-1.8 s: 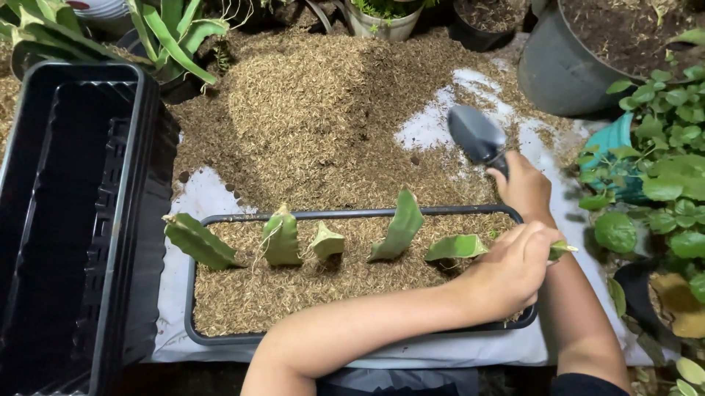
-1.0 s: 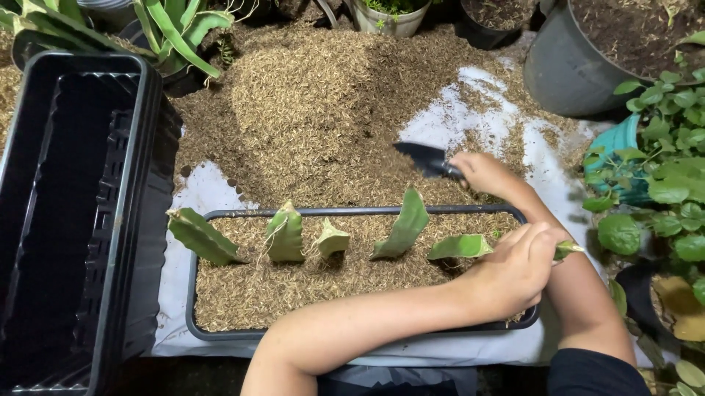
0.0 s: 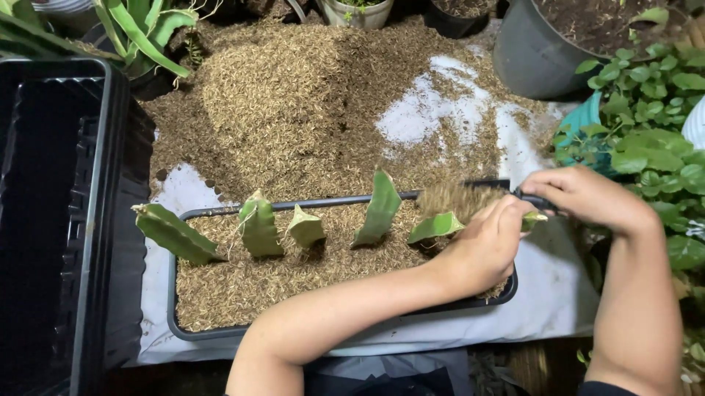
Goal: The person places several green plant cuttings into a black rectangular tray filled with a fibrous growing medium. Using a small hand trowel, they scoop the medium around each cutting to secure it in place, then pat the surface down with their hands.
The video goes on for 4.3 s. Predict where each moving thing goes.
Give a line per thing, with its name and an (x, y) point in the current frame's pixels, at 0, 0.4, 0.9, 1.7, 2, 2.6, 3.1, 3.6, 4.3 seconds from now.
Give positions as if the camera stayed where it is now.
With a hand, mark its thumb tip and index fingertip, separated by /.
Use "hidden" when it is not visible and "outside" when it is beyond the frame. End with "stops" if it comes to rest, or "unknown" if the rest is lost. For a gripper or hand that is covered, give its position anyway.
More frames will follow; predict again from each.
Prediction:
small black hand trowel: (490, 195) (475, 200) (517, 221) (607, 247) (555, 270) (586, 298) (627, 255) (582, 166) (505, 157)
left hand: (504, 236)/(531, 208) (496, 238)/(529, 213) (512, 229)/(521, 205) (498, 225)/(521, 204) (524, 223)/(531, 206) (521, 217)/(525, 203) (506, 221)/(517, 205) (498, 223)/(522, 216) (527, 226)/(526, 216)
right hand: (530, 188)/(525, 205) (537, 217)/(519, 203) (534, 264)/(541, 246) (570, 294)/(561, 281) (502, 274)/(504, 264) (493, 268)/(502, 261) (532, 244)/(536, 234) (517, 215)/(521, 214) (443, 197)/(433, 182)

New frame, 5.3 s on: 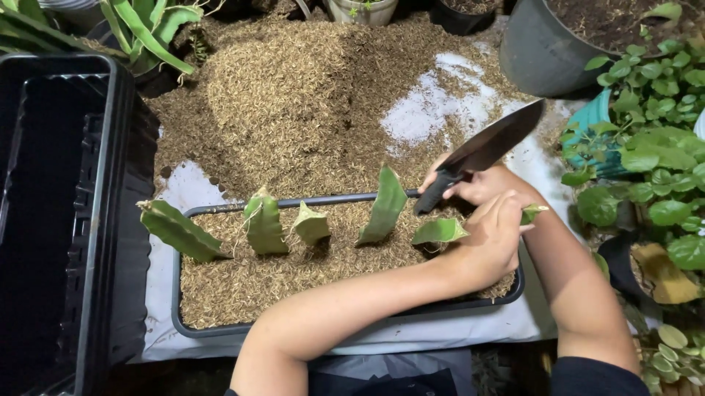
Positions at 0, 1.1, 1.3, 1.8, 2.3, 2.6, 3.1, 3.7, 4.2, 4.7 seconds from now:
small black hand trowel: (485, 152) (613, 248) (621, 288) (677, 298) (648, 260) (593, 142) (456, 165) stops
green cactus cutting: (527, 216) (520, 205) (518, 202) (505, 219) stops
left hand: (533, 221)/(531, 216) (527, 211)/(529, 200) (525, 210)/(530, 195) (519, 263)/(512, 218) (480, 322)/(471, 260) (481, 318)/(465, 251) (468, 330)/(457, 268) (443, 332)/(433, 281) (435, 341)/(446, 288) (356, 336)/(364, 284)
right hand: (438, 198)/(426, 185) (516, 232)/(527, 221) (514, 247)/(525, 242) (541, 248)/(553, 242) (544, 233)/(548, 219) (531, 177)/(536, 181) (515, 202)/(505, 189) (464, 274)/(453, 237) (489, 292)/(461, 270) (486, 306)/(476, 271)

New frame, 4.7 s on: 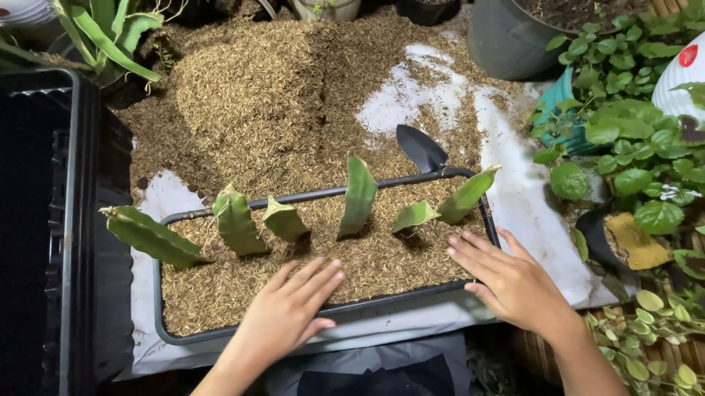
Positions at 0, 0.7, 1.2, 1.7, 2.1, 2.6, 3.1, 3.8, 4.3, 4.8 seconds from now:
small black hand trowel: (425, 151) (425, 151) (425, 151) (425, 151) (425, 151) (425, 151) (425, 151) (425, 151) (425, 149) (377, 97)
left hand: (340, 324)/(344, 272) (96, 321)/(133, 289) (148, 272)/(145, 241) (155, 267)/(165, 253) (160, 265)/(170, 255) (167, 252)/(177, 232) (167, 247)/(174, 220) (157, 246)/(159, 217) (152, 245)/(164, 224) (148, 249)/(156, 229)
right hand: (465, 283)/(452, 250) (486, 213)/(482, 181) (468, 279)/(469, 237) (444, 303)/(428, 265) (436, 308)/(412, 269) (487, 183)/(472, 166) (432, 171)/(407, 169) (425, 158)/(402, 160) (457, 173)/(441, 154) (397, 113)/(392, 106)

